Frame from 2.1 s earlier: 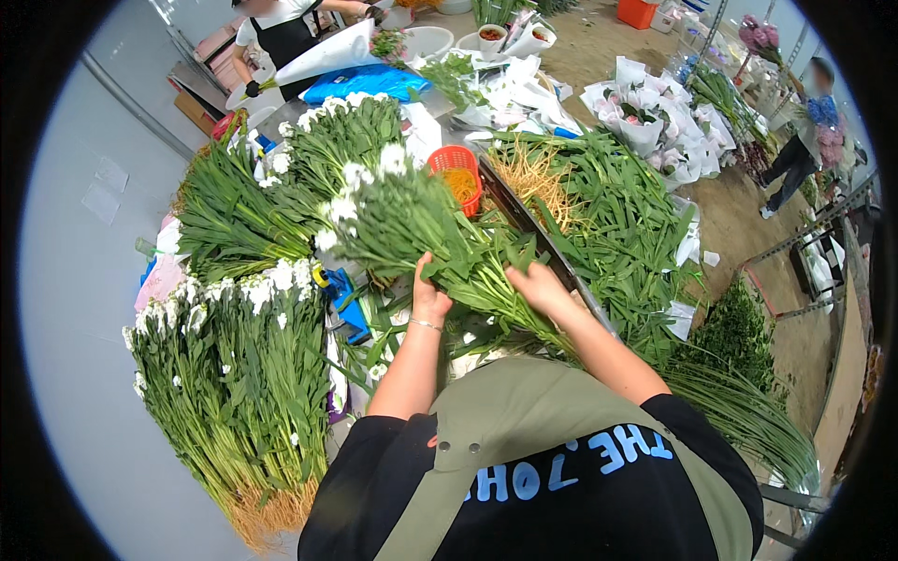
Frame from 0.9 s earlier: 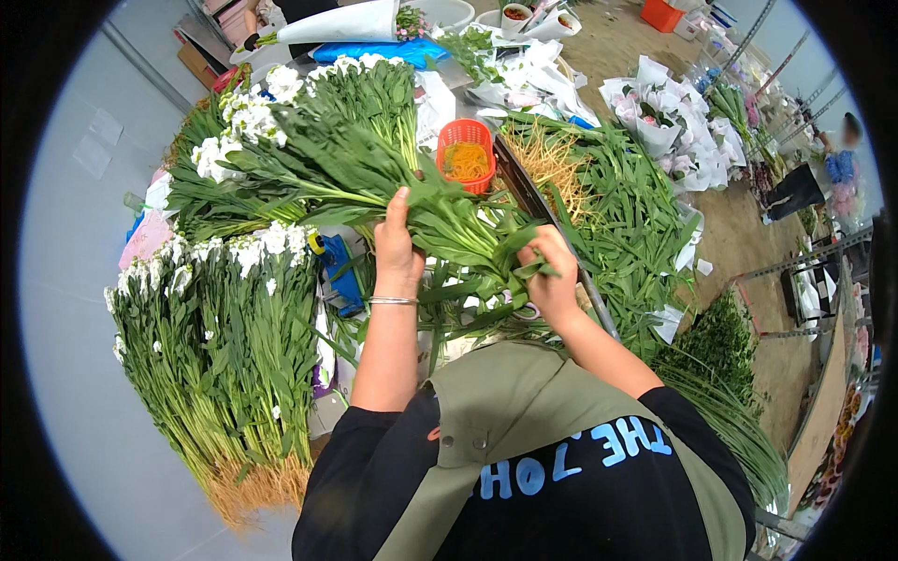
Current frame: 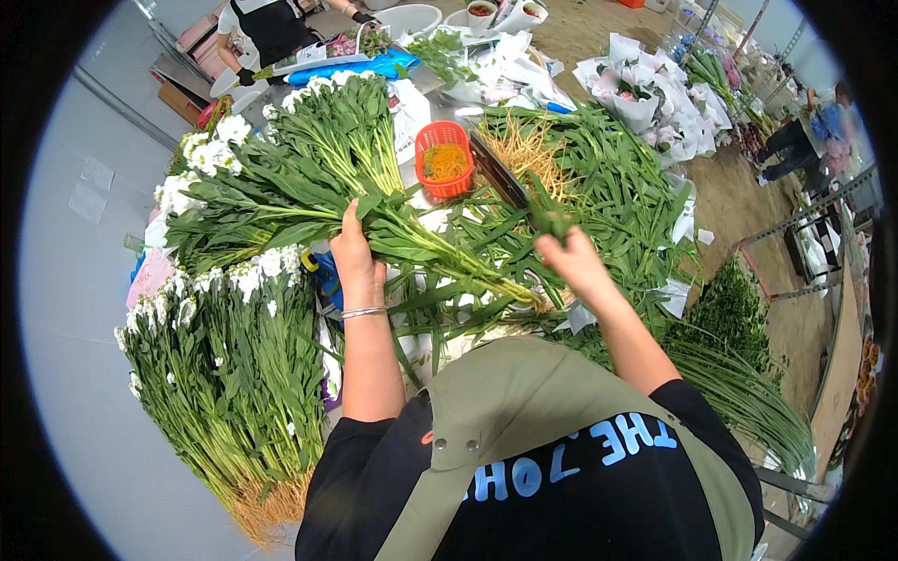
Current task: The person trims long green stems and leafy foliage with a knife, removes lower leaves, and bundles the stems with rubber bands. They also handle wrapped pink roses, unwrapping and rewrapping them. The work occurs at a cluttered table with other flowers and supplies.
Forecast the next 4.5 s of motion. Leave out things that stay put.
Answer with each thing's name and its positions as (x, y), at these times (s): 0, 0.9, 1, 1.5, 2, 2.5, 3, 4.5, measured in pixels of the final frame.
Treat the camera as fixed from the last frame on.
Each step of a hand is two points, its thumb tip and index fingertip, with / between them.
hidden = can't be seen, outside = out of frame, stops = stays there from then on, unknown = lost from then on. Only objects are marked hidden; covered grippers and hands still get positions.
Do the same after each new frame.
bunch of white flowers with long leafy stems: (344, 219) (342, 230) (340, 232) (335, 214) (341, 172) (337, 185) (346, 204) (303, 253)
left hand: (351, 201)/(366, 197) (335, 207)/(352, 204) (336, 207)/(353, 205) (347, 202)/(346, 197) (298, 248)/(331, 196) (342, 224)/(380, 151) (351, 225)/(382, 184) (302, 250)/(312, 223)
right hand: (534, 239)/(541, 222) (523, 249)/(527, 230) (511, 250)/(513, 227) (508, 230)/(508, 216) (496, 260)/(492, 232) (479, 269)/(473, 236) (508, 248)/(502, 241) (495, 305)/(494, 289)

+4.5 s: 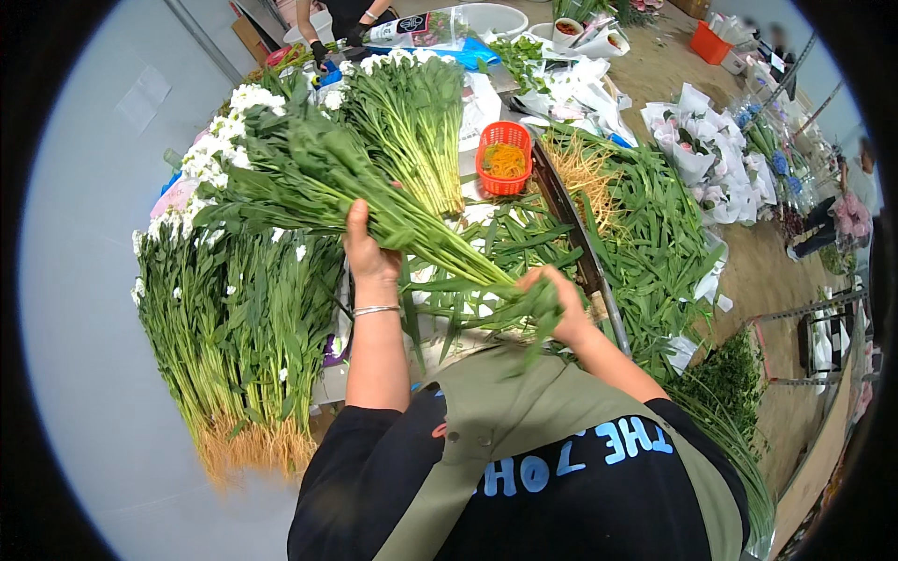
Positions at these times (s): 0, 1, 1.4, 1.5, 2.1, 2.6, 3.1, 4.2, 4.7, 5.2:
bunch of white flowers with long leafy stems: (358, 203) (344, 220) (248, 196) (238, 182) (360, 161) (368, 161) stops
long lever knife with blue handle: (582, 245) (582, 245) (582, 245) (582, 245) (582, 245) (582, 245) (582, 245) (575, 249) (599, 265) (647, 207)
left hand: (359, 200)/(373, 179) (328, 211)/(344, 198) (255, 195)/(260, 187) (244, 179)/(247, 176) (384, 148)/(350, 147) (369, 174)/(369, 170) (487, 271)/(494, 236) (475, 348)/(461, 315) (500, 327)/(501, 305) (488, 244)/(471, 223)
right hand: (525, 303)/(528, 288) (514, 274)/(524, 275) (591, 295)/(592, 289) (580, 305)/(582, 299) (561, 312)/(561, 304) (557, 315)/(555, 308) (603, 330)/(608, 306) (602, 342)/(616, 316) (631, 372)/(642, 364) (755, 237)/(705, 222)

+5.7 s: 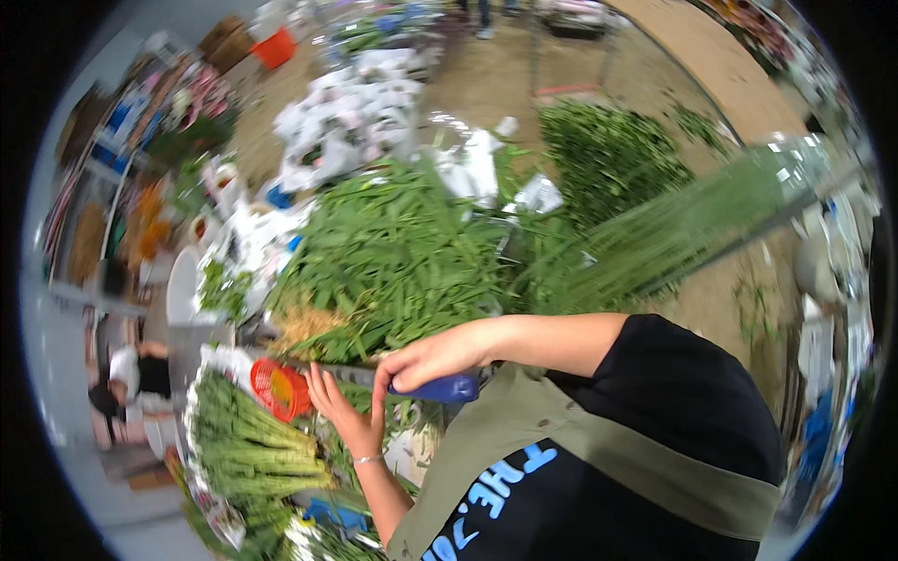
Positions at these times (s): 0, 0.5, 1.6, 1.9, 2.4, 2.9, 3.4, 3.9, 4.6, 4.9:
long lever knife with blue handle: (365, 377) (389, 367) (396, 369) stops
metal trolley with plywood shelf: (702, 63) (702, 63) (713, 65) (717, 66) (724, 71) (741, 101) (773, 121) (798, 133) (805, 136) (805, 136)
left hand: (373, 389)/(327, 370) (429, 391)/(411, 357) (516, 382)/(500, 353) (529, 377)/(517, 350) (564, 363)/(558, 349) (588, 351)/(585, 334) (605, 337)/(603, 315) (600, 333)/(599, 316) (600, 340)/(598, 327) (596, 341)/(592, 329)
right hand: (394, 389)/(380, 393) (515, 378)/(502, 350) (816, 136)/(837, 153) (828, 140)/(844, 154) (851, 181)/(866, 197) (867, 242)/(877, 256) unknown

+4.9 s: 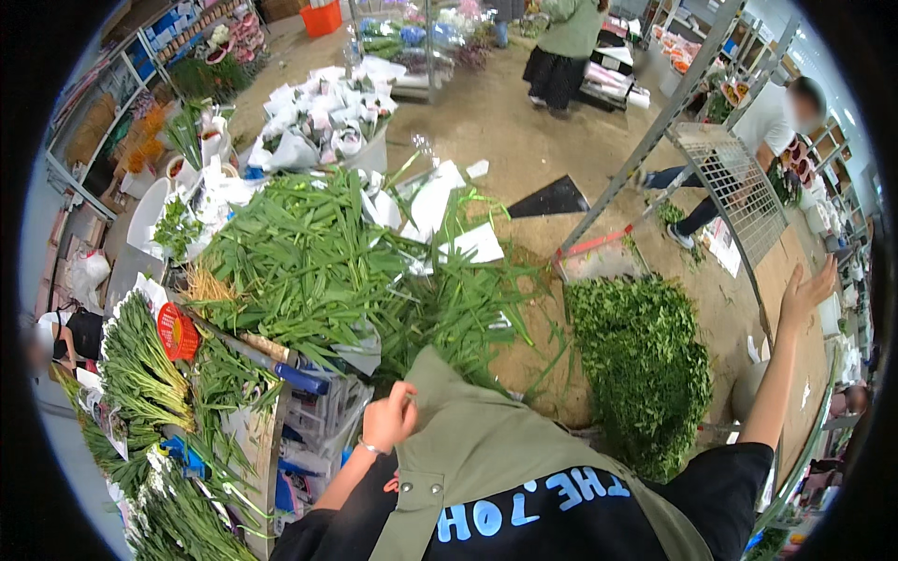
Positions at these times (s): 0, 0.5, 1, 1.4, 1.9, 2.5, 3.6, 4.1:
white tub of wrapped pink roses: (330, 123) (330, 123) (330, 123) (330, 123) (330, 123) (330, 123) (334, 135) (334, 143)
left hand: (412, 403)/(411, 391) (411, 329)/(410, 318) (361, 271)/(358, 261) (344, 291)/(338, 283) (370, 266)/(366, 255) (359, 277)/(355, 268) (385, 284)/(373, 307) (392, 320)/(387, 335)
right hand: (803, 260)/(831, 255) (653, 142)/(661, 107) (582, 82)/(575, 41) (527, 64)/(515, 25) (581, 132)/(578, 92) (532, 121)/(524, 86) (406, 145)/(406, 150) (391, 148)/(387, 151)

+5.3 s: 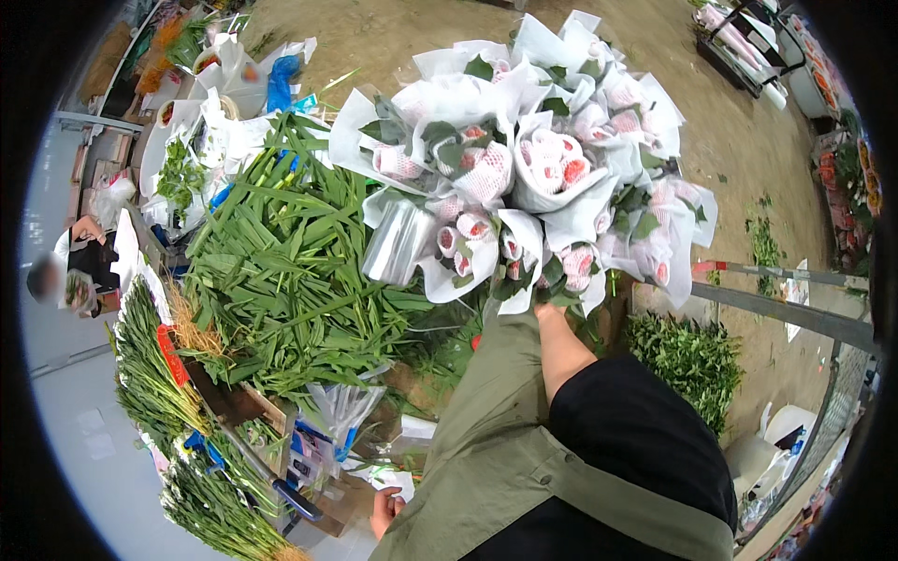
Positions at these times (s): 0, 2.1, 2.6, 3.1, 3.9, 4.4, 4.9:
white tub of wrapped pink roses: (533, 175) (486, 317) stops
bunch of pink roses in foam nets: hidden (198, 525) (165, 487) (253, 468) (260, 460) (141, 472) (138, 501)
white and clear bouquet sleeve: hidden (153, 500) (152, 412) (211, 335) (132, 236) (251, 307) (282, 465)
left hand: (399, 494)/(397, 489) (277, 540)/(253, 526) (272, 538)/(256, 537) (315, 543)/(302, 538) (296, 550)/(289, 532) (236, 540)/(229, 520) (200, 536)/(177, 512)

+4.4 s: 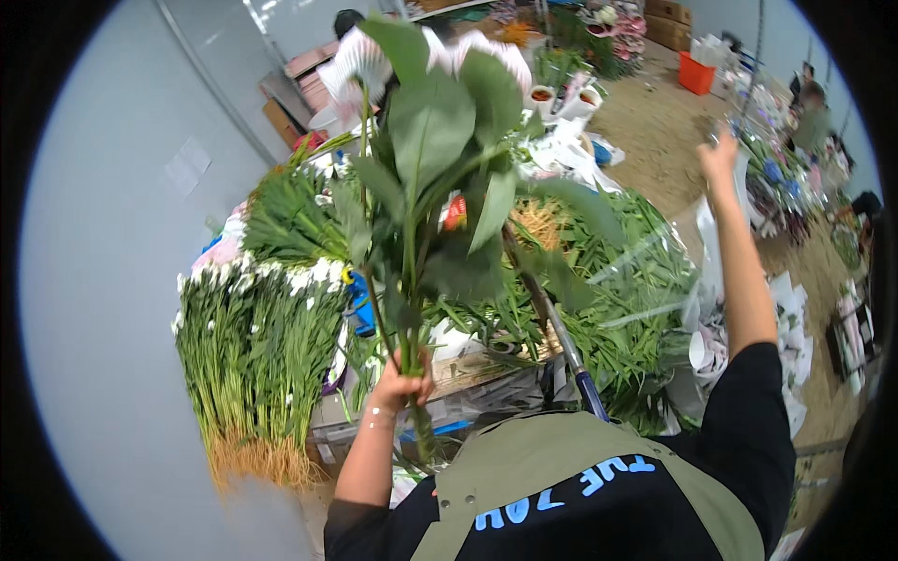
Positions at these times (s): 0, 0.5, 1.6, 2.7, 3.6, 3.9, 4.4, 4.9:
bunch of pink roses in foam nets: (421, 210) (371, 206) (295, 223) (341, 190) (339, 186) (338, 184) (363, 175) (373, 208)
white and clear bouquet sleeve: (702, 259) (681, 334) stops
left hand: (418, 384)/(423, 361) (388, 330)/(362, 282) (347, 287)/(317, 261) (377, 250)/(369, 245) (392, 262)/(389, 250) (389, 259)/(388, 249) (390, 256)/(394, 251) (394, 244)/(399, 238)
right hand: (703, 144)/(718, 121) (396, 317)/(402, 295) (345, 267)/(347, 252) (384, 233)/(378, 210) (366, 254)/(367, 238) (365, 251)/(367, 229) (382, 267)/(379, 250) (487, 227)/(509, 192)

